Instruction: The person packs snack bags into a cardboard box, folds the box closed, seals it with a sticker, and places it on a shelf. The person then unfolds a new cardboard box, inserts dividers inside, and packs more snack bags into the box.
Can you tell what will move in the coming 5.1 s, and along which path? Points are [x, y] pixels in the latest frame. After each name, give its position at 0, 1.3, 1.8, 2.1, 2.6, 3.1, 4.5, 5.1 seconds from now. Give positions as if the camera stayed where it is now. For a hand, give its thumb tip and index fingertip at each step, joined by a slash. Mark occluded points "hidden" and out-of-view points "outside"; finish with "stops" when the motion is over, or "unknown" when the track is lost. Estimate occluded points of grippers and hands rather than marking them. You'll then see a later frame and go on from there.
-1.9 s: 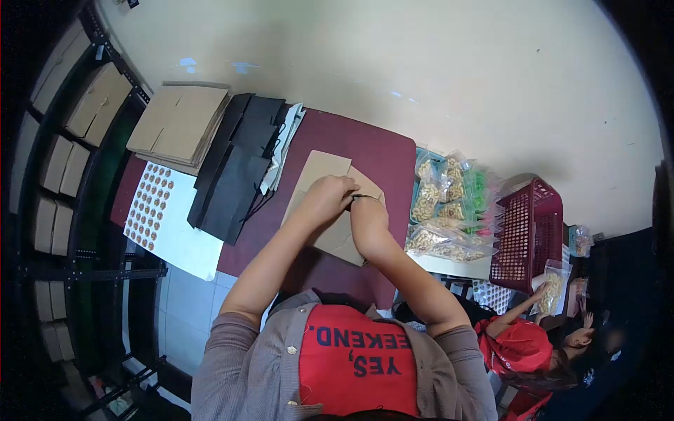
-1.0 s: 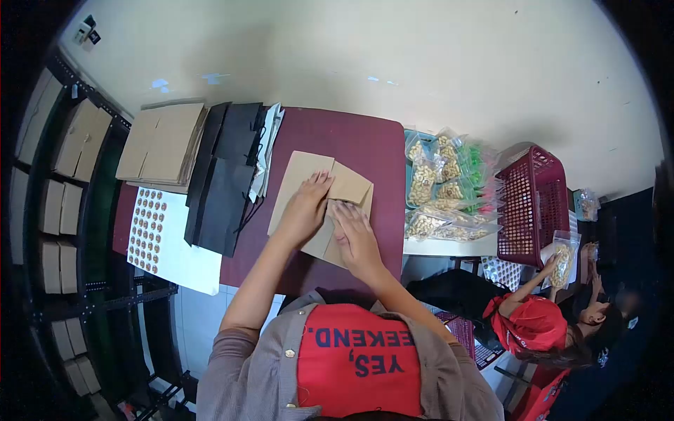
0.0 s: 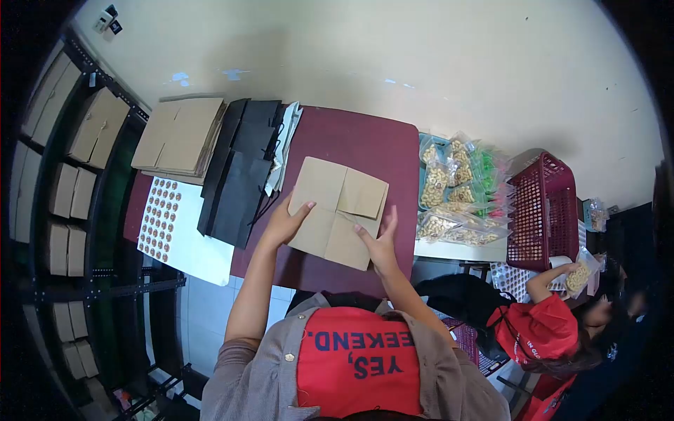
brown cardboard box: [336, 213] [347, 206] [355, 210] [353, 210] [354, 209] [354, 212] [357, 209] [354, 204]
left hand: [314, 204]/[304, 193] [298, 194]/[307, 187] [290, 213]/[285, 200] [325, 219]/[309, 191] [316, 222]/[314, 190] [317, 223]/[315, 194] [328, 217]/[320, 189] [452, 214]/[464, 209]
right hand: [357, 226]/[382, 208] [405, 201]/[395, 189] [418, 215]/[425, 202] [385, 220]/[406, 200] [381, 210]/[384, 185] [364, 178]/[360, 175] [350, 262]/[349, 244] [463, 221]/[464, 215]

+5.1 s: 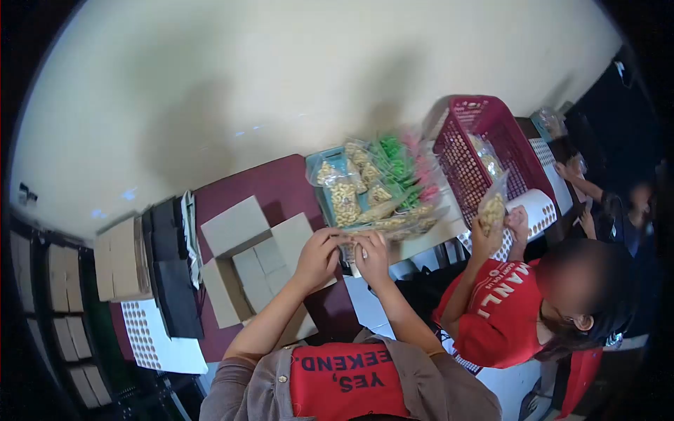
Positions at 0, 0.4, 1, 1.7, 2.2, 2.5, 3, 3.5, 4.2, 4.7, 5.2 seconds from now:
clear zip bag of snacks: [353, 250] [365, 242] [364, 244] [365, 253] [370, 243] [371, 243] [369, 243] [360, 245] stops
left hand: [335, 249]/[344, 238] [359, 236]/[357, 219] [349, 229]/[350, 227] [350, 242]/[359, 227] [356, 246]/[366, 228] [358, 250]/[367, 234] [363, 244]/[355, 224] [336, 197]/[324, 191] [343, 194]/[324, 189] [341, 206]/[325, 177] [334, 192]/[336, 182]
right hand: [358, 245]/[355, 240] [389, 220]/[384, 206] [388, 240]/[386, 228] [417, 196]/[433, 180] [351, 272]/[366, 262] [351, 256]/[368, 251] [354, 264]/[370, 258] [373, 252]/[380, 250] [336, 243]/[341, 242] [350, 278]/[351, 276] [369, 271]/[368, 262]

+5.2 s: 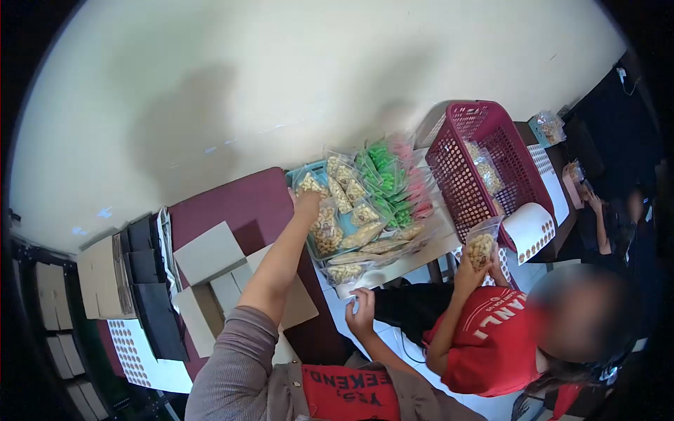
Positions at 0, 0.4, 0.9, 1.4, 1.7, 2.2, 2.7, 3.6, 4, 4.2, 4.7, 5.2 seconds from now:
clear zip bag of cashews: [338, 194] [338, 194] [338, 194] [338, 194] [338, 194] [338, 194] [338, 194] [341, 184] [329, 187] [316, 212] [270, 289] [264, 323]
clear zip bag of pale nuts: [325, 228] [322, 236] [340, 246] [326, 251] [316, 266] [315, 253] [318, 244] [323, 242] [320, 243] hidden hidden hidden
left hand: [317, 210]/[318, 198] [319, 224]/[319, 221] [321, 249]/[322, 241] [309, 243]/[307, 240] [309, 262]/[309, 259] [312, 270]/[317, 264] [315, 273]/[318, 264] [326, 259]/[327, 241] [305, 204]/[303, 191] [316, 221]/[311, 206] [261, 300]/[263, 286] [249, 332]/[257, 320]
right hand: [354, 301]/[353, 292] [366, 286]/[367, 276] [374, 277]/[374, 266] [350, 289]/[347, 281] [346, 286]/[341, 279] [367, 212]/[366, 194] [376, 200]/[378, 186] [335, 183]/[336, 170] [340, 180]/[338, 162] [323, 217]/[327, 198] [268, 295]/[268, 280] [265, 329]/[265, 314]

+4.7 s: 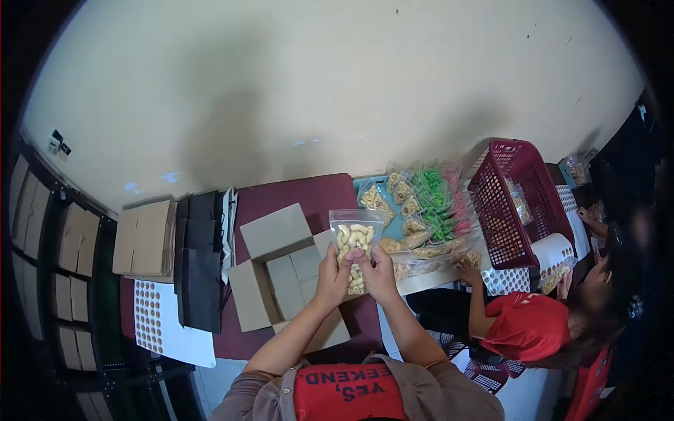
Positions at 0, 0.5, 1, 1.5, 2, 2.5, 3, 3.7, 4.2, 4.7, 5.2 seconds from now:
clear zip bag of cashews: [355, 248] [346, 275] [346, 256] [377, 255] [380, 244] [410, 249] [365, 246] [350, 253] [356, 244] [352, 254] [354, 265]
left hand: [351, 251]/[348, 247] [335, 277]/[339, 271] [344, 261]/[337, 257] [372, 260]/[368, 254] [376, 244]/[375, 238] [394, 242]/[400, 248] [374, 231]/[367, 215] [339, 222]/[347, 218] [342, 239]/[337, 216] [343, 240]/[345, 233] [341, 249]/[351, 246]
right hand: [355, 250]/[354, 242] [348, 278]/[346, 269] [350, 257]/[347, 251] [380, 255]/[374, 249] [392, 244]/[383, 239] [421, 248]/[407, 244] [383, 225]/[380, 217] [368, 237]/[367, 234] [373, 237]/[371, 227] [352, 233]/[350, 232] [373, 249]/[366, 251]

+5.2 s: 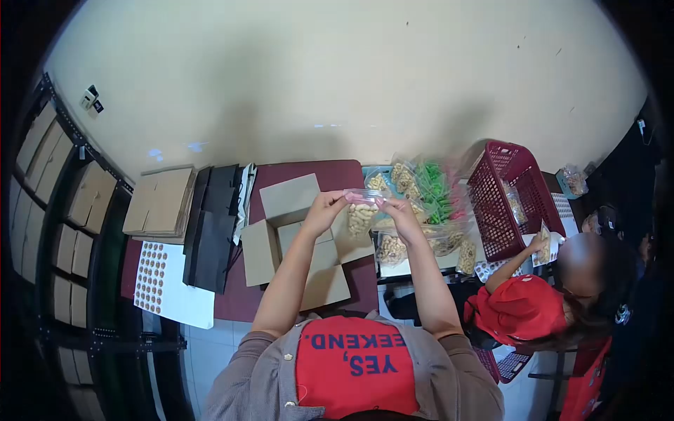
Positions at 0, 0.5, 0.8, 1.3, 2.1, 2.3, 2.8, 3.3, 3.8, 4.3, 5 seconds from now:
clear zip bag of cashews: [361, 214] [363, 224] [370, 223] [345, 220] [289, 252] [282, 251] [280, 241] stops
clear zip bag of cashews: hidden hidden hidden hidden [393, 190] [393, 190] [393, 190] [411, 192] [414, 188] [385, 212] [336, 230]
left hand: [352, 196]/[360, 197] [352, 196]/[353, 200] [348, 192]/[353, 191] [339, 221]/[344, 208] [270, 255]/[261, 236] [260, 246]/[257, 227] [268, 230]/[266, 207] [388, 215]/[395, 212] [409, 179]/[412, 176] [386, 210]/[386, 201] [327, 223]/[338, 217]
right hand: [378, 202]/[372, 205] [383, 200]/[373, 206] [388, 198]/[382, 204] [352, 211]/[357, 197] [290, 251]/[302, 239] [282, 251]/[298, 240] [293, 236]/[295, 223] [416, 199]/[419, 195] [422, 175]/[433, 166] [386, 209]/[388, 206] [343, 232]/[338, 229]

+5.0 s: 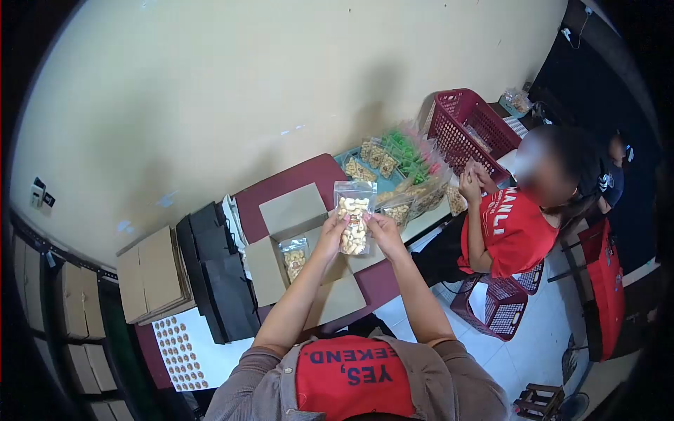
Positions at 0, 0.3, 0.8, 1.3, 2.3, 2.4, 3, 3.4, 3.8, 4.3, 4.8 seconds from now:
clear zip bag of cashews: [355, 219] [351, 229] [356, 230] [360, 203] [347, 227] [344, 228] [344, 229] [340, 243] [335, 226] [316, 245] [317, 258]
left hand: [347, 215]/[352, 206] [337, 213]/[341, 210] [344, 203]/[349, 202] [361, 208]/[353, 189] [340, 201]/[343, 200] [338, 203]/[339, 203] [333, 214]/[337, 214] [324, 222]/[329, 223] [346, 255]/[324, 222] [309, 256]/[305, 239] [304, 277]/[301, 262]
right hand: [366, 217]/[357, 217] [361, 225]/[354, 226] [368, 204]/[359, 205] [370, 198]/[364, 188] [356, 202]/[350, 200] [356, 204]/[349, 204] [360, 217]/[350, 217] [357, 224]/[346, 225] [348, 213]/[344, 205] [320, 250]/[324, 232] [313, 259]/[324, 233]

